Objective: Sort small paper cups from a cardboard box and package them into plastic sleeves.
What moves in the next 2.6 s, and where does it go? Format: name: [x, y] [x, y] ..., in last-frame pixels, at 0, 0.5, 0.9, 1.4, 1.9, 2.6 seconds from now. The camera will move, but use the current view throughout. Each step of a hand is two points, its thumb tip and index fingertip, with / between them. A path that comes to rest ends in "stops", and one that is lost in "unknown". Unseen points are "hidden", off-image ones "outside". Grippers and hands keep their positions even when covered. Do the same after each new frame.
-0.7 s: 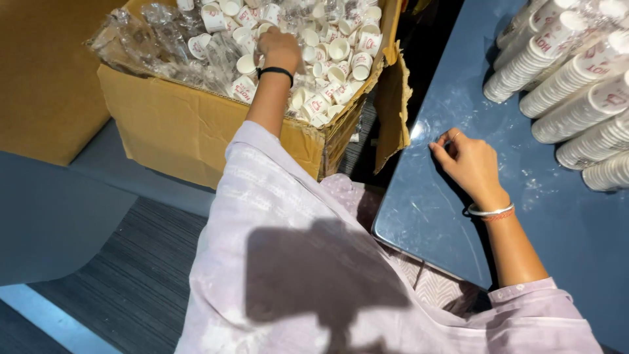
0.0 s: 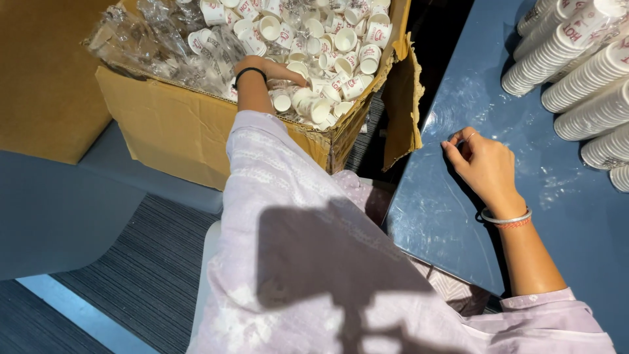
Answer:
short stack of white paper cups: hidden hidden hidden [324, 113] [329, 86] [455, 170]
left hand: [303, 87]/[279, 79] [306, 88]/[299, 85] [315, 104]/[310, 90] [312, 122]/[318, 104] [322, 116]/[332, 71] [452, 200]/[443, 150]
right hand: [446, 144]/[454, 148] [443, 148]/[451, 149] [440, 147]/[449, 148] [439, 146]/[449, 147] [443, 145]/[451, 146] [479, 161]/[478, 139]

